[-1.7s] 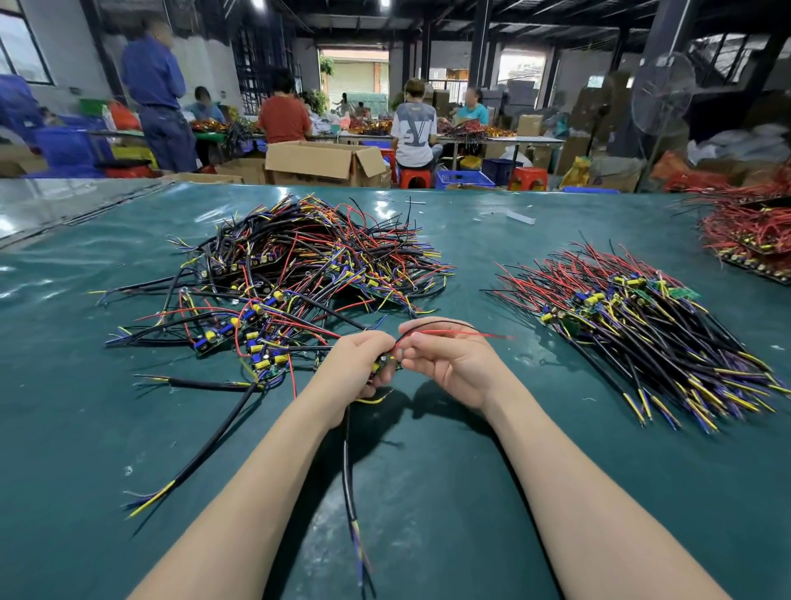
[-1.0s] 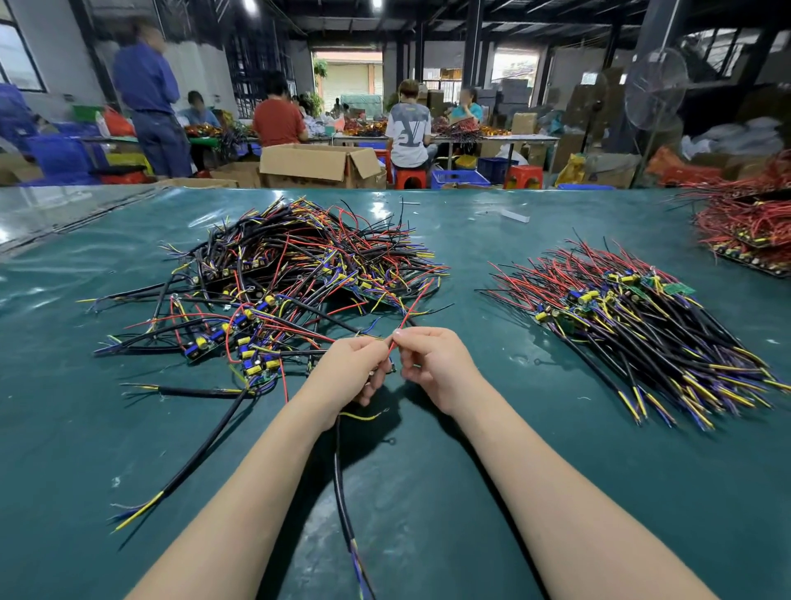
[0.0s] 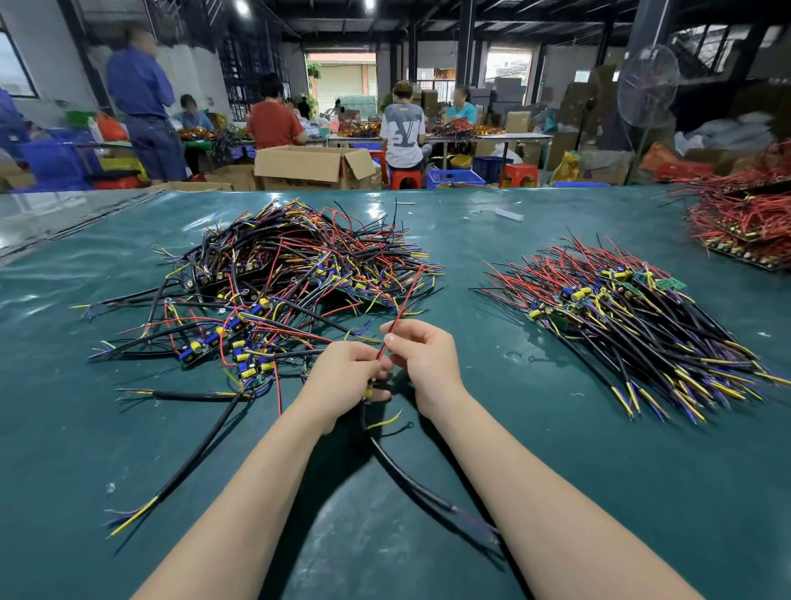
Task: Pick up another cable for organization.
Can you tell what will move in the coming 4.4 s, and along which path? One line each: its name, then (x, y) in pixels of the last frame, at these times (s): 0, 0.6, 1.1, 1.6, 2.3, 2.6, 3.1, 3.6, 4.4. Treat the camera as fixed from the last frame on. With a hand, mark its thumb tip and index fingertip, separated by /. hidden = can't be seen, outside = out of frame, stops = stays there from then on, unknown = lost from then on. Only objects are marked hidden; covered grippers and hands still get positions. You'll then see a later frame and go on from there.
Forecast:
black cable with small circuit board and red wire: (368, 384) (367, 387) (363, 392) (366, 394) (371, 386) (370, 387) (367, 390) (369, 382) (374, 400)
left hand: (378, 363)/(395, 368) (381, 367)/(400, 367) (384, 372)/(402, 374) (387, 372)/(404, 379) (394, 358)/(406, 375) (394, 356)/(409, 366) (400, 357)/(407, 375) (392, 352)/(405, 364) (393, 388)/(411, 387)
right hand: (384, 340)/(379, 332) (393, 335)/(393, 316) (407, 326)/(395, 320) (419, 314)/(405, 317) (434, 309)/(417, 311) (423, 321)/(429, 294) (454, 289)/(454, 290) (388, 322)/(384, 329) (437, 287)/(439, 296)

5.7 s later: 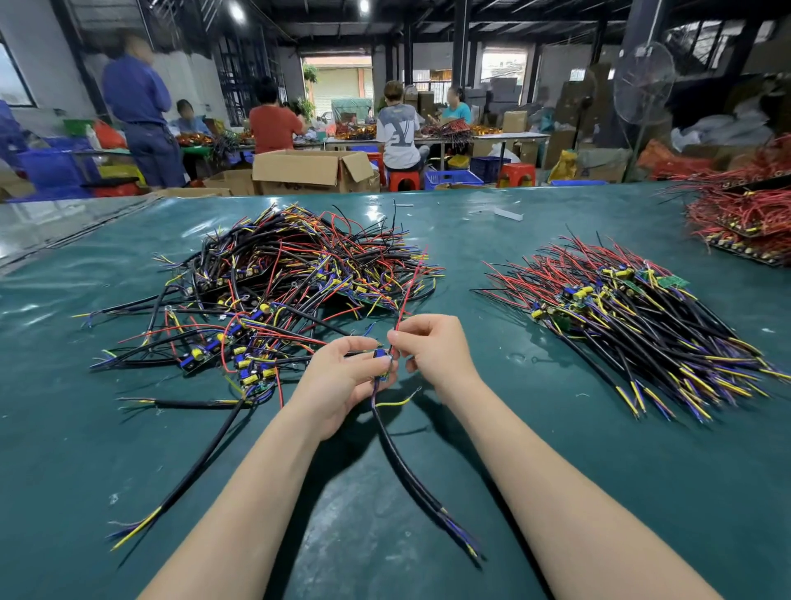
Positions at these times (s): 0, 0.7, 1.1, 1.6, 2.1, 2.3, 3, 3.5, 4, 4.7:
black cable with small circuit board and red wire: (381, 365) (394, 391) (383, 405) (372, 403) (361, 377) (367, 368) (370, 362) (350, 390) (351, 386) (355, 380)
left hand: (389, 363)/(380, 345) (404, 401)/(413, 379) (408, 389)/(400, 390) (396, 383)/(397, 390) (383, 354)/(386, 353) (378, 348)/(379, 338) (371, 357)/(370, 345) (369, 379)/(385, 374) (373, 369)/(376, 372) (379, 353)/(388, 358)
right hand: (389, 335)/(391, 340) (436, 309)/(439, 302) (448, 306)/(449, 307) (467, 285)/(466, 283) (368, 341)/(376, 349) (375, 337)/(382, 345) (379, 351)/(394, 353) (429, 314)/(437, 325) (461, 295)/(450, 311) (370, 342)/(368, 346)

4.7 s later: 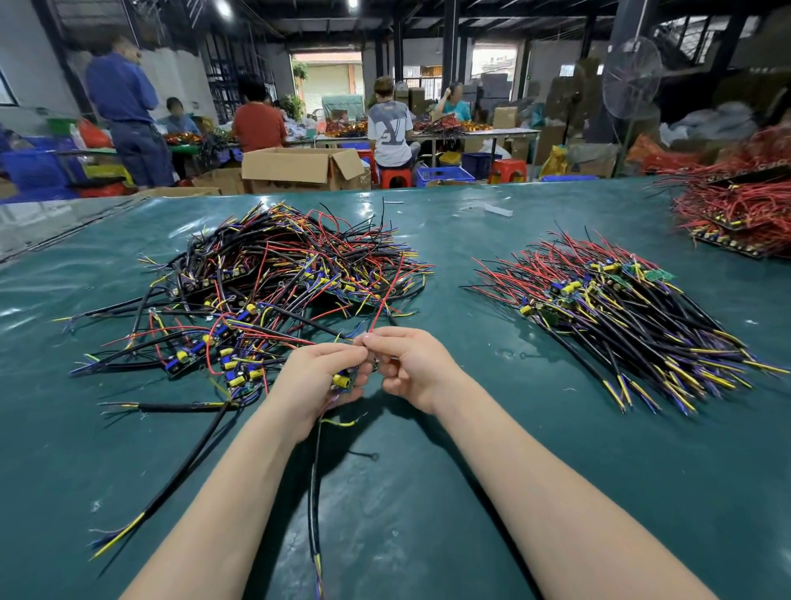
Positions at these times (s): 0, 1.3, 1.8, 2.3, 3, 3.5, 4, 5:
black cable with small circuit board and red wire: (342, 380) (351, 387) (320, 346) (334, 351) (321, 355) (319, 348) (328, 350) (324, 342)
left hand: (367, 352)/(375, 357) (377, 355)/(381, 367) (314, 308)/(314, 309) (347, 356)/(333, 338) (336, 355)/(315, 339) (327, 341)/(316, 330) (352, 351)/(326, 341) (325, 315)/(322, 321)
right hand: (358, 341)/(355, 345) (445, 297)/(440, 313) (334, 370)/(331, 375) (364, 366)/(347, 354) (376, 373)/(364, 369) (361, 350)/(357, 357) (359, 355)/(377, 358) (345, 330)/(345, 348)

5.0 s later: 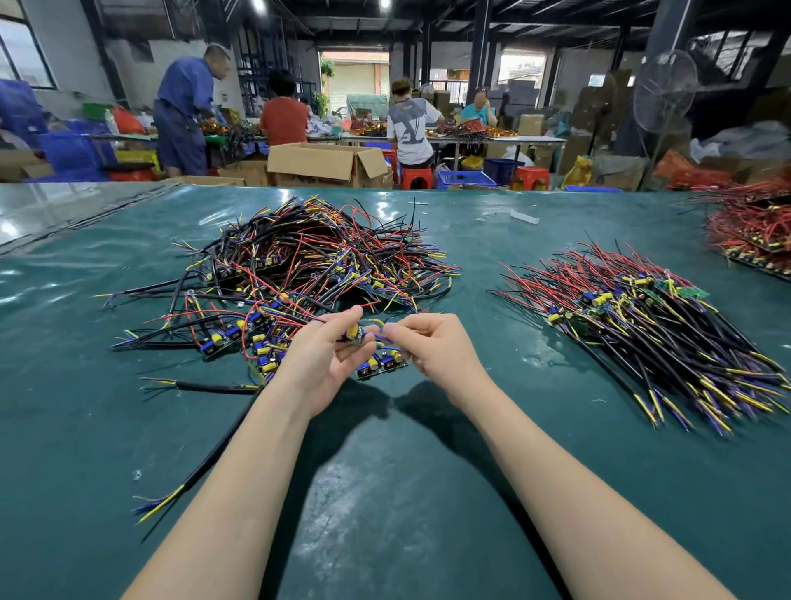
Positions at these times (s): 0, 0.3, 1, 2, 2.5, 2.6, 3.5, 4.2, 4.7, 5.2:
black cable with small circuit board and red wire: (358, 334) (359, 341) (348, 351) (371, 311) (363, 308) (355, 311) (349, 344) (342, 348) (338, 345) (346, 328)
left hand: (360, 308)/(357, 314) (365, 327)/(345, 326) (359, 329)/(356, 330) (377, 318)/(372, 323) (367, 310)/(370, 307) (362, 311)/(368, 302) (359, 326)/(357, 331) (361, 351)/(341, 326) (357, 334)/(334, 330) (364, 337)/(350, 317)
right hand: (380, 324)/(380, 342) (377, 342)/(380, 354) (367, 356)/(355, 347) (391, 330)/(388, 327) (382, 333)/(367, 328) (378, 337)/(372, 335) (370, 346)/(361, 338) (375, 365)/(366, 359) (371, 362)/(364, 360) (376, 352)/(378, 351)

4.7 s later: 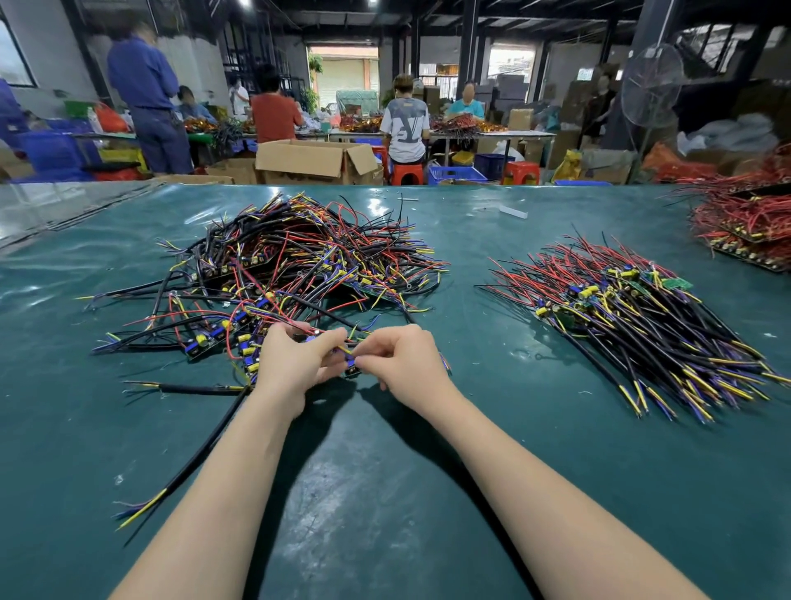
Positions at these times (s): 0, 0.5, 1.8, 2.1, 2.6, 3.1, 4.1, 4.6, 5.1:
black cable with small circuit board and red wire: (324, 343) (331, 326) (310, 305) (289, 307) (268, 302) (249, 304) (272, 308) (247, 321) (242, 326)
left hand: (343, 331)/(320, 327) (351, 334)/(335, 314) (315, 292)/(330, 300) (295, 293)/(311, 298) (277, 290)/(289, 288) (249, 288)/(264, 283) (278, 300)/(292, 296) (251, 309)/(263, 303) (252, 306)/(259, 302)
right hand: (358, 359)/(350, 357) (363, 349)/(363, 348) (349, 337)/(345, 353) (355, 349)/(345, 353) (364, 358)/(365, 375) (376, 353)/(365, 365) (374, 339)/(376, 361) (374, 358)/(373, 373) (350, 408)/(353, 412)

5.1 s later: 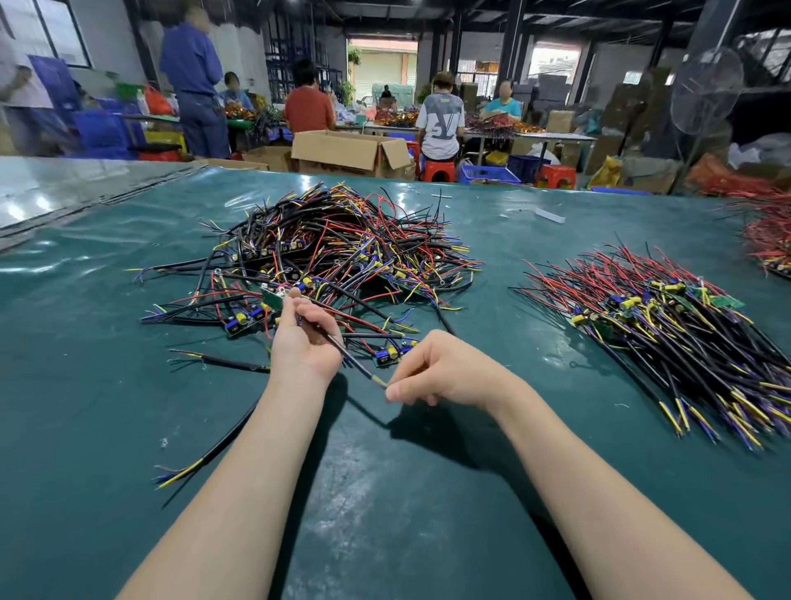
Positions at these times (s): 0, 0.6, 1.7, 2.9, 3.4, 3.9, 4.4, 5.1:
black cable with small circuit board and red wire: (284, 308) (423, 328) (436, 325) (426, 316) (429, 329) (432, 345) (413, 315) (434, 340)
left hand: (292, 290)/(301, 286) (416, 348)/(419, 359) (425, 335)/(429, 355) (415, 315)/(402, 351) (422, 332)/(404, 364) (422, 358)/(419, 387) (407, 328)/(424, 352) (424, 357)/(428, 386)
right hand: (382, 397)/(385, 401) (430, 296)/(424, 314) (439, 315)/(444, 325) (451, 305)/(452, 308) (482, 304)/(476, 308) (504, 310)/(501, 313) (443, 303)/(437, 318) (459, 319)/(461, 320)

